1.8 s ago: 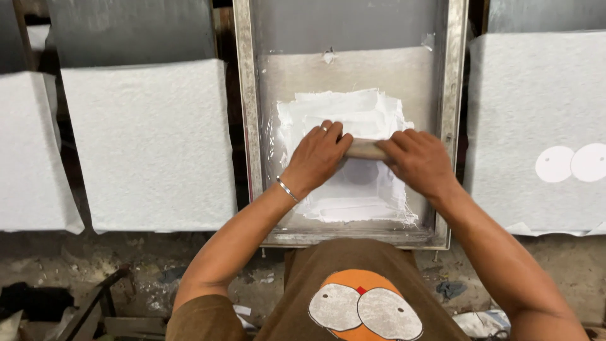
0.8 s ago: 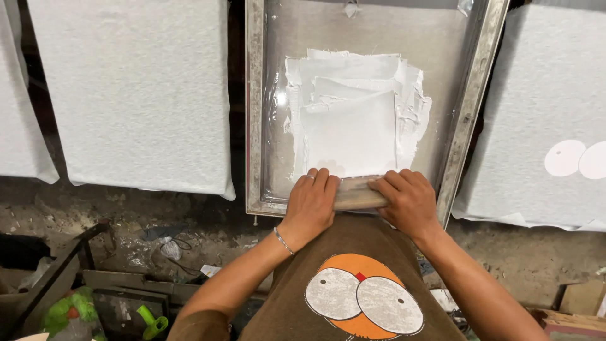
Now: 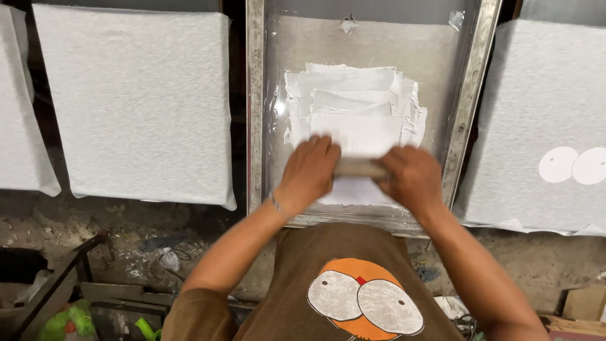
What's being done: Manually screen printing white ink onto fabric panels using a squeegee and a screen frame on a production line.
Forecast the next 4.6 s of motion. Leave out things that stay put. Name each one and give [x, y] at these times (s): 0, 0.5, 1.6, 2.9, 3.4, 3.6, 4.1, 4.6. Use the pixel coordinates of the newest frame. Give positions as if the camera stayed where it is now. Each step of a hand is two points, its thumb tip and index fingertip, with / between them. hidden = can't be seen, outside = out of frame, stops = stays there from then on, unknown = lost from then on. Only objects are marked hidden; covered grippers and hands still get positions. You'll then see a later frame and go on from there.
wooden squeegee with red blade: [360, 168] [358, 184] [360, 202] [354, 222] stops
left hand: [324, 169]/[333, 157] [326, 187]/[331, 174] [328, 206]/[333, 190] [343, 255]/[341, 204] [260, 199]/[254, 189] stops
right hand: [377, 173]/[380, 164] [376, 189]/[375, 180] [378, 205]/[378, 197] [363, 240]/[371, 223] [452, 207]/[464, 199] [463, 200]/[448, 197] [464, 197]/[452, 191] [456, 197]/[452, 191]

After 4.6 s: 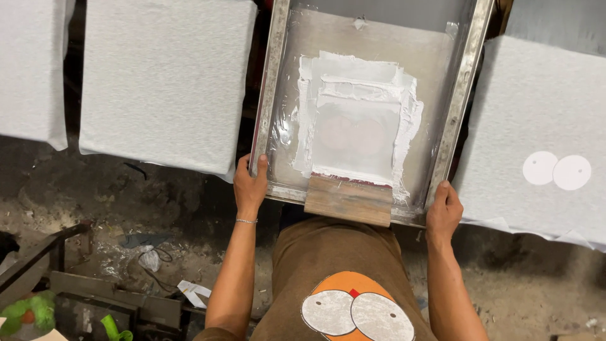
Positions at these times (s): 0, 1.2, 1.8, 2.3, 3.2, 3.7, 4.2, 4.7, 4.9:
wooden squeegee with red blade: [348, 200] [355, 193] [365, 106] [353, 162] [356, 147] [352, 162] [411, 152] [432, 145] [436, 145]
left hand: [264, 155]/[256, 156] [327, 208]/[335, 183] [331, 107]/[342, 85] [322, 154]/[327, 143] [324, 147]/[328, 132] [320, 162]/[324, 146] [263, 141]/[250, 132] [265, 139]/[256, 140] [266, 139]/[256, 139]
right hand: [446, 188]/[443, 186] [373, 207]/[374, 189] [385, 107]/[383, 99] [372, 158]/[372, 154] [375, 146]/[376, 138] [373, 156]/[371, 154] [415, 164]/[426, 165] [422, 151]/[426, 163] [425, 152]/[431, 166]

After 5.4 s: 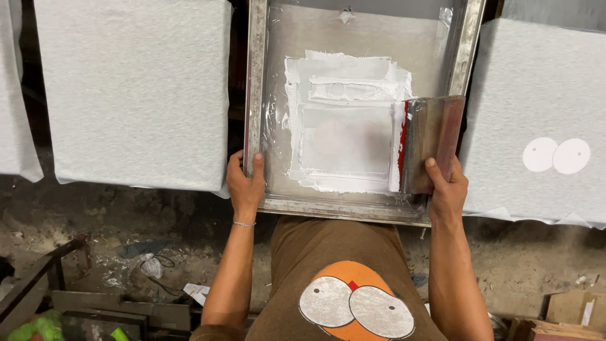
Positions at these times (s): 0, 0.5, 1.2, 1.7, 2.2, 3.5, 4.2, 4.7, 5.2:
wooden squeegee with red blade: [428, 145] [467, 142] [436, 139] [341, 135] [335, 141] [353, 134] [377, 162] [432, 149] [442, 157]
left hand: [258, 153]/[248, 154] [247, 159]/[238, 149] [257, 150]/[247, 149] [314, 150]/[324, 123] [313, 147]/[312, 150] [318, 141]/[324, 123] [300, 158]/[274, 133] [255, 150]/[248, 154] [254, 164]/[250, 160]
right hand: [423, 157]/[426, 160] [468, 162]/[464, 165] [432, 151]/[437, 147] [362, 132]/[357, 130] [361, 137]/[351, 137] [370, 134]/[370, 127] [392, 183]/[406, 176] [424, 162]/[433, 158] [438, 175]/[443, 180]

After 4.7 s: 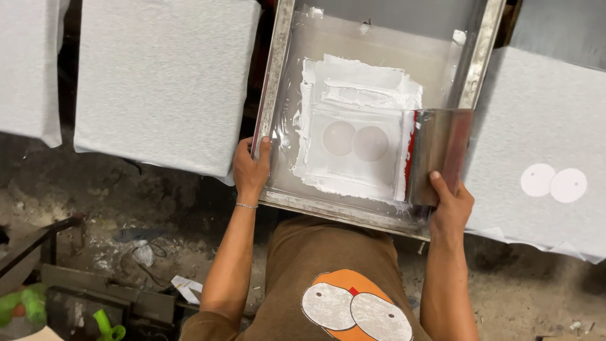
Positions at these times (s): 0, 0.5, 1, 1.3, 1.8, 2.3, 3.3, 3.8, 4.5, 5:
wooden squeegee with red blade: [437, 157] [446, 167] [429, 153] [436, 148] [421, 155] [363, 187] hidden hidden hidden hidden
metal screen printing frame: [375, 74] [382, 78] [364, 83] [372, 76] [378, 75] [378, 81] hidden hidden hidden hidden
left hand: [266, 137]/[259, 141] [264, 149]/[260, 148] [256, 141]/[253, 147] [267, 137]/[257, 142] [267, 138]/[253, 137] [242, 187]/[246, 175] [156, 234]/[157, 241] [82, 224]/[89, 229] outside outside
right hand: [429, 168]/[438, 166] [440, 183]/[445, 189] [432, 175]/[446, 201] [438, 172]/[436, 178] [421, 172]/[431, 170] [382, 194]/[386, 189] [193, 162]/[196, 163] unknown

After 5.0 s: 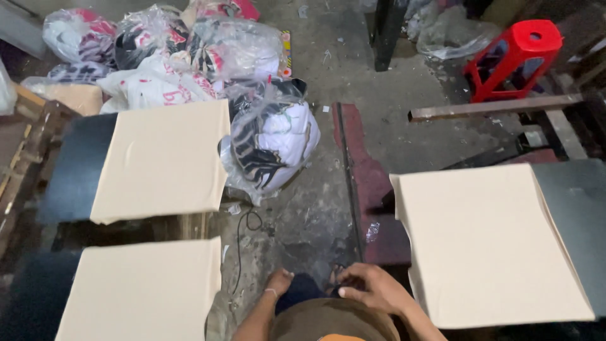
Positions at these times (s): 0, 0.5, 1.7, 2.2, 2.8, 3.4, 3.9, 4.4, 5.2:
white ink tub with colorful label: hidden hidden hidden outside outside outside outside outside [388, 32]
orange-handled spatula: hidden hidden hidden hidden outside outside outside outside [362, 79]
left hand: [294, 270]/[290, 278] [285, 157]/[285, 165] outside outside outside outside outside outside [367, 61]/[400, 79]
right hand: [338, 289]/[337, 282] [338, 71]/[335, 79] outside outside unknown

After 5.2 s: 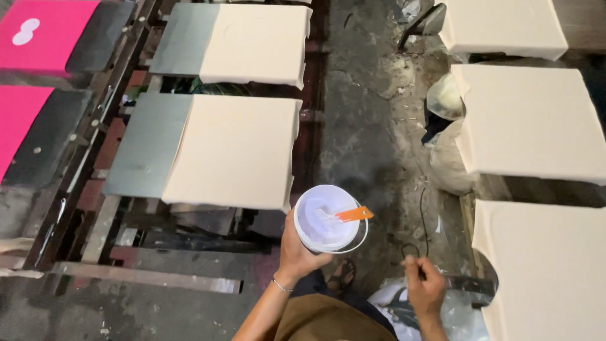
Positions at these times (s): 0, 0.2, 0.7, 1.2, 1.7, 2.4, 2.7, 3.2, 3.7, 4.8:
white ink tub with colorful label: [327, 219] [339, 132] outside outside outside outside outside outside outside outside
orange-handled spatula: [347, 215] [351, 145] outside outside outside outside outside outside outside outside
left hand: [331, 251]/[302, 205] [344, 174]/[315, 139] [370, 2]/outside outside outside outside outside outside outside outside
right hand: [409, 261]/[406, 276] [423, 137]/[413, 146] outside outside outside outside outside outside outside outside

